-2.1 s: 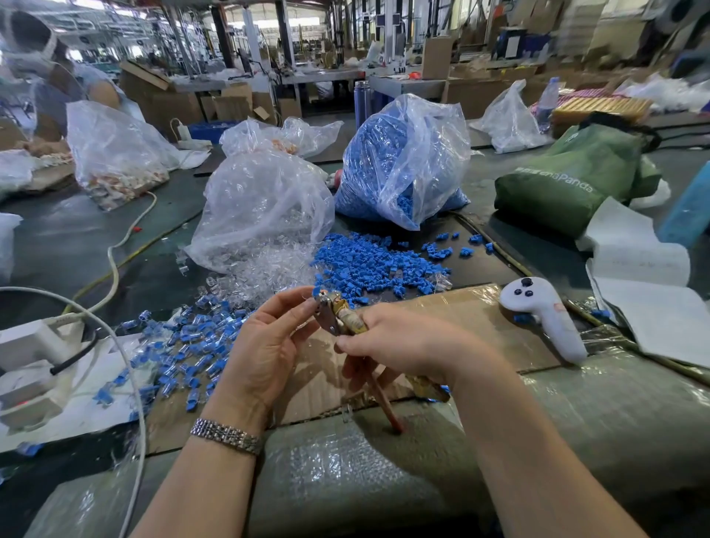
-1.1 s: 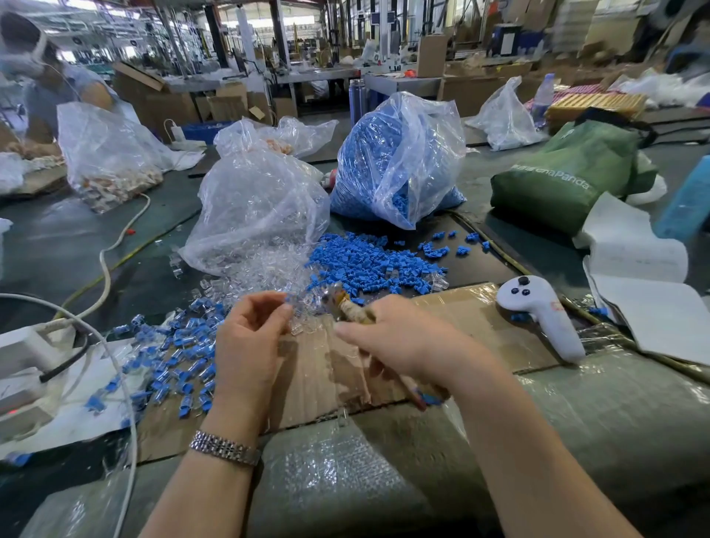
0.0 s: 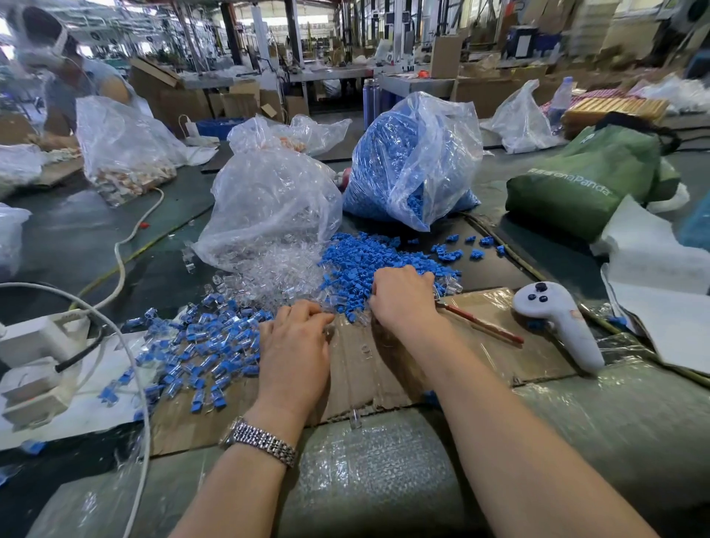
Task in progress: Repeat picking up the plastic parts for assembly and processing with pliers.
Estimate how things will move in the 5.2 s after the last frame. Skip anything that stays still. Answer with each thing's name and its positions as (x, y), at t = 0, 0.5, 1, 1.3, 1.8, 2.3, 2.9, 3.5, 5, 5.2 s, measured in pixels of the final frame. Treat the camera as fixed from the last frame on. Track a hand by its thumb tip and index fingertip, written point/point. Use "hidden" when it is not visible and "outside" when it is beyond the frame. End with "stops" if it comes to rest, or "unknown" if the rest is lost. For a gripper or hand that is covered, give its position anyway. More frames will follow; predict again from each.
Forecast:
red-handled pliers: (457, 313) (457, 313) (457, 313) (457, 313) (457, 313) (457, 313) (424, 309) (370, 353) (461, 322) (461, 322)
small blue plastic part: hidden hidden (354, 288) (332, 299) (332, 306) (333, 305) (321, 293) (329, 299) hidden hidden
small clear plastic shell: hidden hidden (333, 313) (322, 300) (327, 304) (324, 305) (322, 301) hidden hidden hidden
left hand: (326, 327)/(333, 312) (339, 331)/(334, 327) (329, 320)/(332, 305) (320, 309)/(323, 296) (329, 320)/(334, 305) (327, 318)/(330, 304) (318, 309)/(318, 295) (327, 312)/(326, 301) (317, 321)/(308, 321) (318, 318)/(315, 320)
right hand: (376, 290)/(377, 288) (359, 297)/(361, 295) (360, 288)/(354, 286) (344, 296)/(338, 293) (338, 304)/(335, 303) (372, 290)/(386, 272) (398, 304)/(406, 319) (343, 340)/(354, 359) (374, 299)/(392, 280) (340, 304)/(354, 295)

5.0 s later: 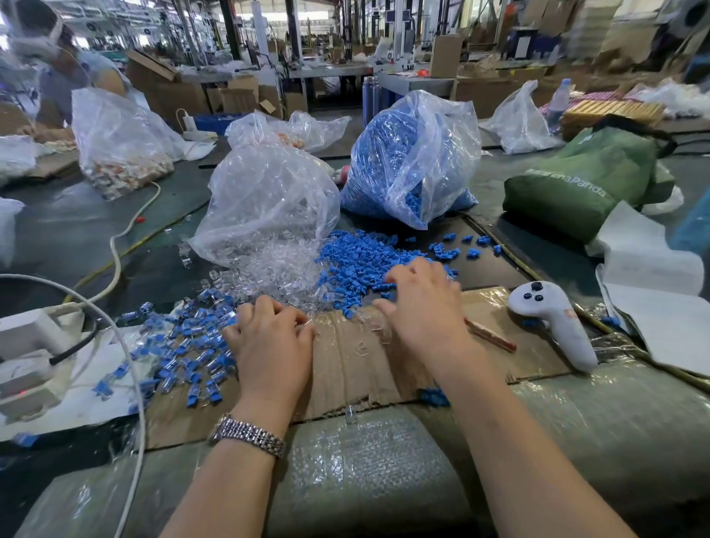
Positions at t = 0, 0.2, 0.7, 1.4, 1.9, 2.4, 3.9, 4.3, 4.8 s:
red-handled pliers: (472, 326) (472, 326) (472, 326) (472, 326) (433, 310) (391, 315) (424, 289) (432, 302) (451, 316)
small blue plastic part: hidden hidden (335, 285) (330, 302) (334, 300) (309, 284) hidden hidden hidden
small clear plastic shell: hidden hidden (329, 297) (324, 303) (331, 306) (301, 290) hidden hidden hidden
left hand: (313, 317)/(304, 317) (314, 314)/(311, 316) (324, 307)/(325, 296) (329, 311)/(334, 297) (328, 311)/(331, 295) (307, 301)/(310, 288) (258, 316)/(255, 301) (359, 325)/(369, 292) (354, 325)/(351, 315)
right hand: (370, 296)/(389, 277) (337, 300)/(350, 292) (339, 283)/(339, 281) (337, 293)/(330, 295) (412, 325)/(447, 310) (372, 318)/(378, 332) (409, 299)/(425, 301) (405, 305)/(436, 293) (348, 296)/(357, 289)

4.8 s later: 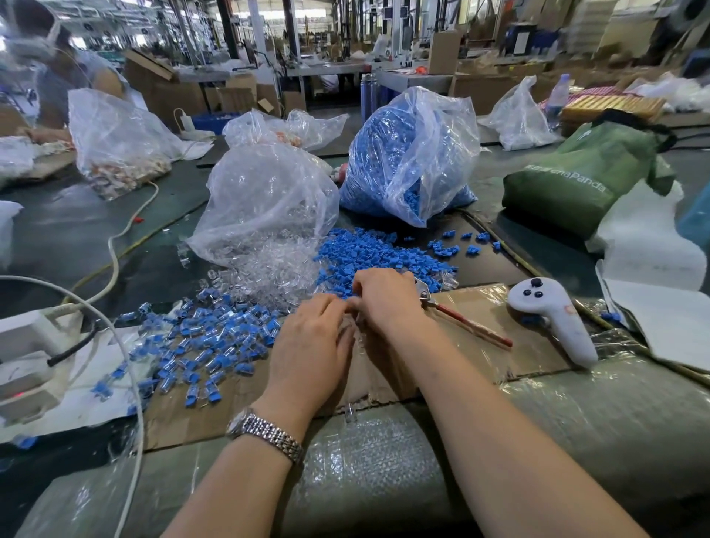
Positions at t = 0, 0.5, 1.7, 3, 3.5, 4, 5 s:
red-handled pliers: (447, 312) (447, 312) (447, 312) (447, 312) (429, 304) (416, 300) (361, 348)
small blue plastic part: hidden hidden (350, 269) (331, 303) (329, 298) (320, 287) (324, 300)
left hand: (353, 323)/(350, 313) (354, 321)/(355, 301) (319, 300)/(319, 305) (328, 319)/(333, 303) (324, 312)/(326, 298) (314, 302)/(320, 288) (320, 307)/(327, 295)
right hand: (347, 294)/(356, 288) (360, 280)/(361, 281) (352, 269)/(350, 268) (336, 300)/(335, 302) (393, 308)/(430, 283) (398, 301)/(400, 314) (328, 330)/(348, 356)

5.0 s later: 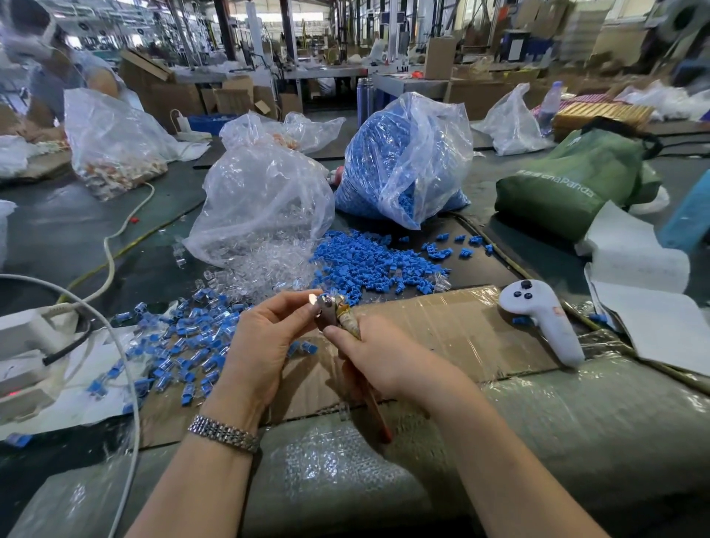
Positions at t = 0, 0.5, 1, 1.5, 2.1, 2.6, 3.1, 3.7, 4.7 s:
red-handled pliers: (355, 346) (404, 288) (439, 306) (439, 306) (439, 306) (439, 306) (439, 306) (439, 306) (401, 298)
small blue plastic part: hidden hidden hidden hidden hidden (328, 290) (331, 299) (336, 307) (311, 285)
small clear plastic shell: hidden hidden hidden hidden hidden (319, 298) (328, 305) (332, 309) (311, 293)
left hand: (315, 307)/(322, 295) (243, 310)/(242, 294) (282, 332)/(287, 326) (330, 323)/(329, 315) (318, 314)/(325, 306) (312, 301)/(324, 294) (330, 310)/(334, 300) (333, 318)/(337, 303) (306, 300)/(311, 286)
right hand: (322, 329)/(342, 354) (384, 295)/(401, 304) (385, 293)/(399, 272) (348, 294)/(352, 297) (352, 288)/(351, 294) (335, 290)/(333, 288) (338, 298)/(335, 301) (341, 305)/(338, 307) (385, 309)/(389, 321)

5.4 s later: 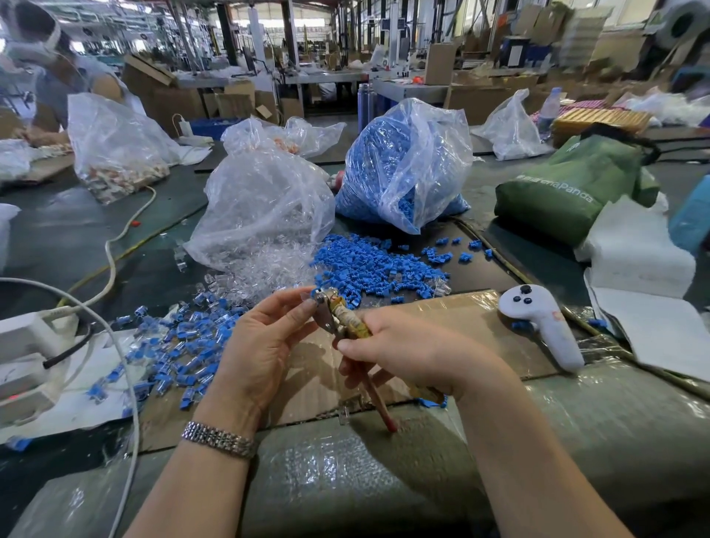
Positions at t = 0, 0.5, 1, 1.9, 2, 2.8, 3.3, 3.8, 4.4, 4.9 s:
red-handled pliers: (357, 341) (355, 349) (423, 291) (444, 314) (444, 314) (444, 314) (444, 314) (444, 314) (444, 314) (418, 301)
left hand: (312, 311)/(317, 296) (317, 314)/(318, 300) (257, 320)/(254, 300) (346, 335)/(355, 319) (349, 336)/(352, 323) (328, 322)/(327, 305) (319, 318)/(319, 305) (323, 322)/(330, 306) (325, 320)/(329, 303) (317, 314)/(320, 297)
right hand: (339, 344)/(345, 358) (326, 338)/(343, 364) (411, 301)/(424, 310) (357, 298)/(349, 297) (353, 297)/(353, 295) (365, 278)/(363, 279) (335, 299)/(325, 297) (336, 305)/(332, 304) (375, 301)/(385, 283) (413, 309)/(422, 324)

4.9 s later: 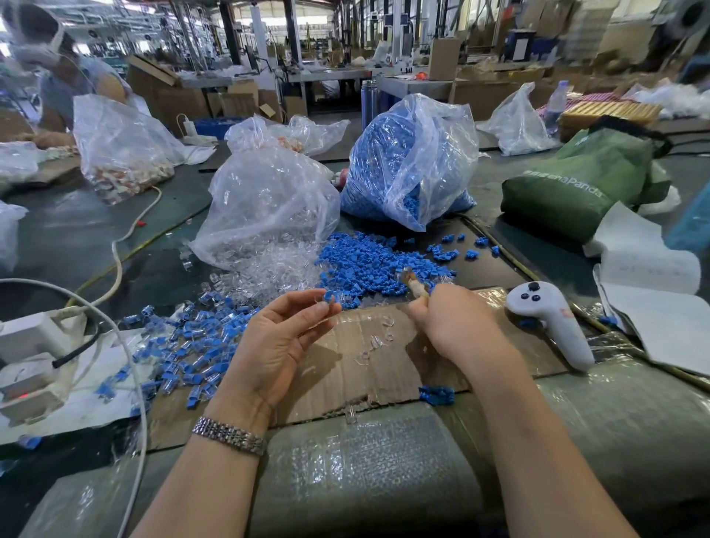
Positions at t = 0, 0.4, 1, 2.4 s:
red-handled pliers: (424, 300) (365, 335) (370, 344) (440, 313)
small blue plastic part: (328, 296) (309, 286) (330, 298) hidden
small clear plastic shell: (326, 302) (311, 294) hidden hidden
left hand: (322, 313)/(325, 296) (307, 304)/(306, 286) (328, 315)/(327, 301) (272, 324)/(275, 305)
right hand: (419, 308)/(428, 322) (354, 348)/(356, 360) (347, 347)/(357, 366) (416, 317)/(453, 308)

